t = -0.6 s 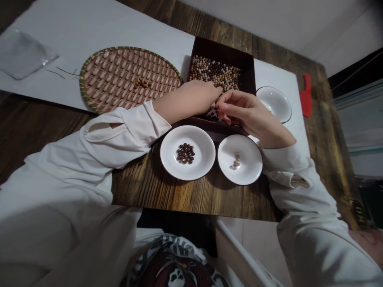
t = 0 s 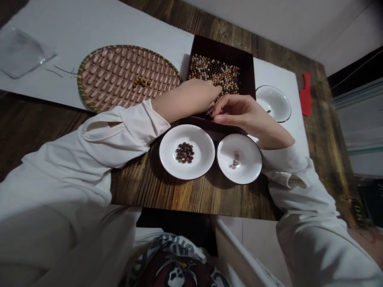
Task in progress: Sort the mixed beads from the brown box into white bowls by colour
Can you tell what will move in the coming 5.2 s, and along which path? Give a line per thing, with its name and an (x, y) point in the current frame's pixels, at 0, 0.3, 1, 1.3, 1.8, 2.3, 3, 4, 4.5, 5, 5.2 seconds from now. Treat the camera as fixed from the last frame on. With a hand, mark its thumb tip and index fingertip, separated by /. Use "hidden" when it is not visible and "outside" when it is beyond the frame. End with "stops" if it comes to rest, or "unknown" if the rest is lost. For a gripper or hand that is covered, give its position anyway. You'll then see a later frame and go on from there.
left hand: (219, 100)/(218, 99) (214, 103)/(215, 99) (213, 106)/(216, 99) (213, 104)/(218, 99) (214, 104)/(216, 98) (213, 104)/(216, 98) (213, 105)/(216, 99) (215, 105)/(217, 97) stops
right hand: (214, 120)/(216, 119) (210, 135)/(212, 132) (206, 141)/(204, 136) (206, 141)/(204, 136) (207, 141)/(204, 136) (207, 140)/(204, 136) (206, 141)/(204, 136) (206, 143)/(204, 136) (206, 142)/(203, 136) (207, 143)/(200, 133) (207, 142)/(200, 133)

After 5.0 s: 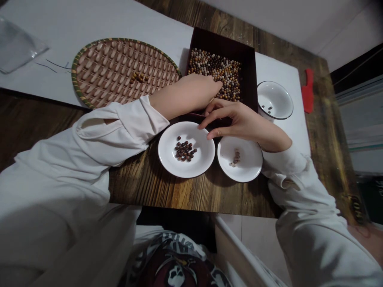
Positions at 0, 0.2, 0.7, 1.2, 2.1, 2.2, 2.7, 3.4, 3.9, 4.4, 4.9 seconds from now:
left hand: (214, 102)/(217, 95) (216, 103)/(218, 96) (217, 103)/(219, 95) (216, 98)/(216, 94) (214, 96)/(218, 95) (215, 96)/(218, 95) (217, 98)/(218, 96) (228, 104)/(221, 94) (216, 98)/(216, 97) (220, 100)/(219, 97) (215, 95)/(216, 93)
right hand: (207, 140)/(200, 131) (207, 140)/(200, 130) (206, 140)/(200, 130) (208, 127)/(209, 127) (223, 119)/(222, 110) (222, 119)/(222, 110) (213, 115)/(216, 114) (215, 121)/(214, 112) (215, 116)/(212, 112) (216, 112)/(214, 104) (238, 71)/(235, 91)

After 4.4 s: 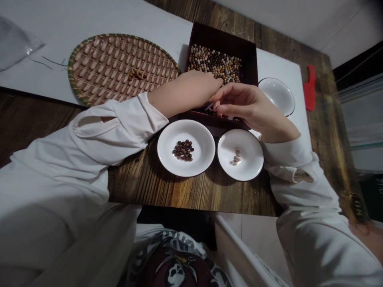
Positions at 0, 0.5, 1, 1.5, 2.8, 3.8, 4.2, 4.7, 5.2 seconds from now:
left hand: (220, 97)/(219, 95) (215, 92)/(216, 90) (214, 93)/(217, 90) (213, 92)/(215, 90) (215, 94)/(216, 91) (212, 90)/(224, 79) (216, 90)/(222, 91) (217, 73)/(229, 73) (235, 72)/(251, 67)
right hand: (217, 109)/(214, 101) (239, 66)/(235, 88) (268, 56)/(264, 62) (298, 59)/(285, 63) (288, 58)/(283, 58) (269, 61)/(266, 65) (248, 68)/(244, 71) (242, 75)/(240, 71) (240, 77)/(234, 78)

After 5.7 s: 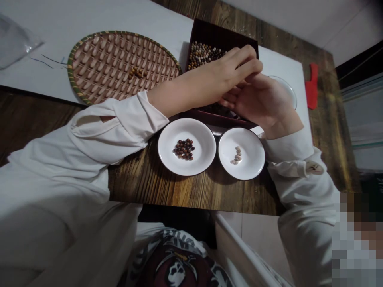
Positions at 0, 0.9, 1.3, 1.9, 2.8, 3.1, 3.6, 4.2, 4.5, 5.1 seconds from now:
left hand: (236, 82)/(256, 73) (243, 88)/(258, 78) (243, 85)/(256, 77) (227, 74)/(244, 63) (217, 79)/(219, 87) (213, 80)/(218, 77) (216, 83)/(217, 80) (214, 85)/(217, 82) (216, 88)/(221, 81) (212, 86)/(219, 82)
right hand: (240, 75)/(236, 77) (240, 79)/(238, 74) (240, 83)/(242, 74) (234, 91)/(220, 85) (224, 97)/(216, 87) (225, 83)/(225, 87) (223, 93)/(226, 96) (217, 123)/(213, 118) (211, 129)/(208, 124) (209, 136)/(205, 133)

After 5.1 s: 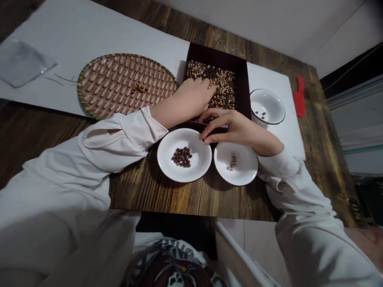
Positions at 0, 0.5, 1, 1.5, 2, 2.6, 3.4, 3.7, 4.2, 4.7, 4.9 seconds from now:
left hand: (207, 99)/(213, 95) (207, 100)/(212, 97) (208, 100)/(215, 97) (207, 99)/(213, 96) (206, 99)/(212, 97) (208, 99)/(213, 96) (207, 100)/(212, 97) (207, 99)/(212, 96) (207, 100)/(212, 97) (208, 103)/(212, 103) (211, 106)/(215, 106)

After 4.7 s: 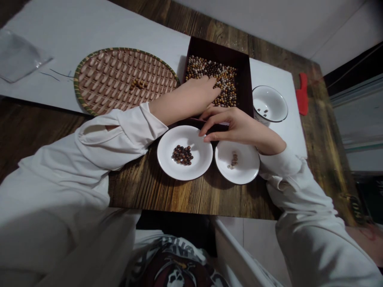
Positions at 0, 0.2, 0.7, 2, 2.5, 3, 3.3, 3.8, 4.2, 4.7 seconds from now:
left hand: (209, 100)/(214, 100) (212, 103)/(216, 103) (214, 107)/(209, 111) (212, 120)/(209, 124) unknown
right hand: (204, 142)/(201, 139) (204, 142)/(201, 138) (205, 132)/(201, 135) (223, 92)/(214, 114) (224, 91)/(214, 111) (241, 72)/(231, 91) stops

